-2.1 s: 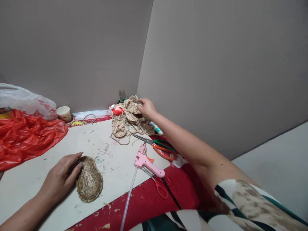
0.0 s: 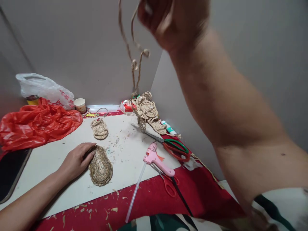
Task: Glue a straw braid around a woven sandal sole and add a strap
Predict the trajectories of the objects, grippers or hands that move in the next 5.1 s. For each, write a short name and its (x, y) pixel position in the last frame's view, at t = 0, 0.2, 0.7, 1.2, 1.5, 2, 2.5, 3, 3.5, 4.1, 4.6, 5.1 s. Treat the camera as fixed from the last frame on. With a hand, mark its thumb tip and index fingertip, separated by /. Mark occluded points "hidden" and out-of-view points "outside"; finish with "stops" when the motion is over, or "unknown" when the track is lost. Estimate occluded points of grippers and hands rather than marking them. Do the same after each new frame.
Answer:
long looped straw twine: (136, 64) (126, 115) (130, 128) stops
small woven straw sandal: hidden hidden hidden (145, 99) (143, 89) (122, 118) stops
small woven straw sandal: (157, 126) (157, 126) (157, 126) (157, 126) (157, 126) (157, 126) (157, 126) (158, 126) (145, 101) (135, 111) stops
long straw braid: hidden hidden hidden hidden hidden hidden hidden hidden (156, 118) (157, 117) (133, 93) (96, 149)
right hand: outside/(136, 3) (131, 87)/(133, 87) (141, 110)/(143, 101) (146, 105)/(150, 93) (142, 91)/(147, 84) (137, 113)/(143, 102) (140, 106)/(141, 101) (153, 120)/(154, 118) (154, 98)/(155, 92) (159, 119)/(161, 119) (149, 96)/(151, 96) (100, 143)/(103, 150)

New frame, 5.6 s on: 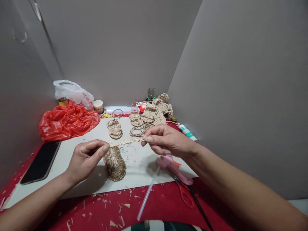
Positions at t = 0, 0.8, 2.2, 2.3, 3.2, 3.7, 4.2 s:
long straw braid: (126, 142) (143, 152) (150, 119) (139, 129) (90, 137) (88, 137) (74, 162)
short straw twine piece: hidden hidden hidden hidden hidden (172, 111) (146, 131)
left hand: (108, 147)/(109, 150) (133, 153)/(130, 157) (106, 126)/(106, 126) (107, 126)/(104, 121) (101, 132)/(100, 130) (99, 131)/(97, 130) (105, 130)/(105, 129)
right hand: (146, 139)/(143, 146) (147, 153)/(142, 144) (177, 116)/(179, 124) (166, 124)/(167, 132) unknown

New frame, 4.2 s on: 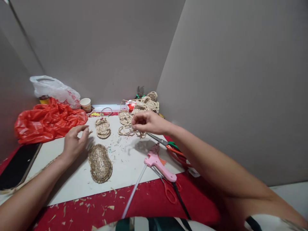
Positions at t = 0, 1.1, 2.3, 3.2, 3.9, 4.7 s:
small woven sandal with red bead: (103, 128) (103, 128) (103, 128) (103, 129) (123, 119) (147, 108)
long straw braid: (46, 167) (46, 167) (46, 167) (64, 151) (67, 151) (57, 166)
short straw twine piece: (133, 130) (122, 142) (123, 139) (131, 141) (138, 143) (138, 143)
left hand: (89, 131)/(91, 130) (110, 150)/(112, 149) (107, 145)/(110, 145) (85, 130)/(86, 131) (90, 133)/(91, 134) (103, 144)/(102, 136)
right hand: (134, 129)/(135, 128) (133, 139)/(133, 140) (138, 135)/(136, 138) (109, 133)/(106, 129) unknown

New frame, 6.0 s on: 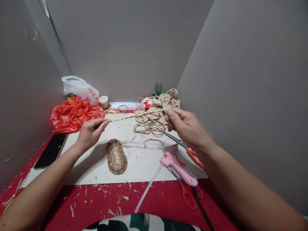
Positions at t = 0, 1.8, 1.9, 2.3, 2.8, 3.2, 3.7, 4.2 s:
long straw braid: (135, 116) (118, 182) (117, 181) (117, 173) (115, 173) (114, 169) (110, 162) (94, 160)
left hand: (108, 124)/(109, 124) (110, 176)/(111, 183) (110, 172)/(111, 180) (111, 167)/(115, 170) (110, 168)/(111, 173) (110, 167)/(114, 170) (106, 162)/(107, 165) (121, 155)/(125, 153)
right hand: (166, 110)/(168, 122) (133, 165)/(129, 166) (132, 166)/(130, 169) (131, 162)/(128, 163) (131, 162)/(128, 163) (132, 162)/(129, 160) (130, 159)/(129, 160) (122, 159)/(122, 162)

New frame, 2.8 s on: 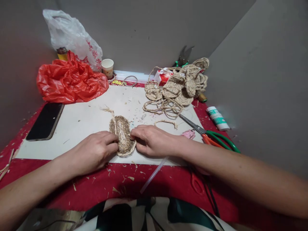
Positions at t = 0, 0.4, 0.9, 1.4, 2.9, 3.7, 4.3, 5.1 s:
long straw braid: (120, 155) (118, 151) (114, 142) (95, 143) (124, 116) (115, 124) (108, 122) (109, 126)
left hand: (113, 150)/(115, 154) (115, 149)/(118, 152) (110, 143)/(110, 146) (136, 140)/(139, 137) (149, 136)/(143, 133) (142, 145)/(137, 141) (140, 142)/(137, 138) (143, 149)/(138, 142)
right hand: (139, 144)/(135, 144) (139, 143)/(137, 141) (138, 140)/(137, 142) (134, 144)/(132, 147) (153, 140)/(148, 139) (145, 147)/(148, 146) (144, 145)/(145, 142) (149, 144)/(150, 148)

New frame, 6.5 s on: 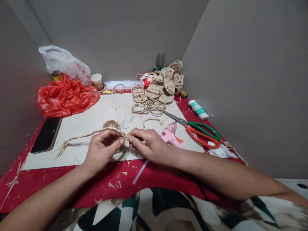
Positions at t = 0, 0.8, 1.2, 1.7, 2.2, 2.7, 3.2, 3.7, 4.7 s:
long straw braid: (92, 133) (90, 136) (85, 139) (85, 136) (87, 134) (103, 121) (110, 124) (102, 140) (100, 140)
left hand: (126, 141)/(122, 140) (126, 141)/(126, 140) (123, 140)/(122, 138) (124, 140)/(121, 138) (127, 142)/(121, 138) (95, 117)/(104, 121) (100, 119)/(105, 128) (91, 115)/(93, 116) (67, 110)/(66, 111)
right hand: (129, 139)/(129, 145) (123, 141)/(130, 144) (129, 143)/(125, 145) (126, 141)/(125, 144) (132, 146)/(125, 144) (143, 131)/(141, 133) (137, 135)/(136, 138) (133, 165)/(137, 172) (136, 178)/(143, 178)

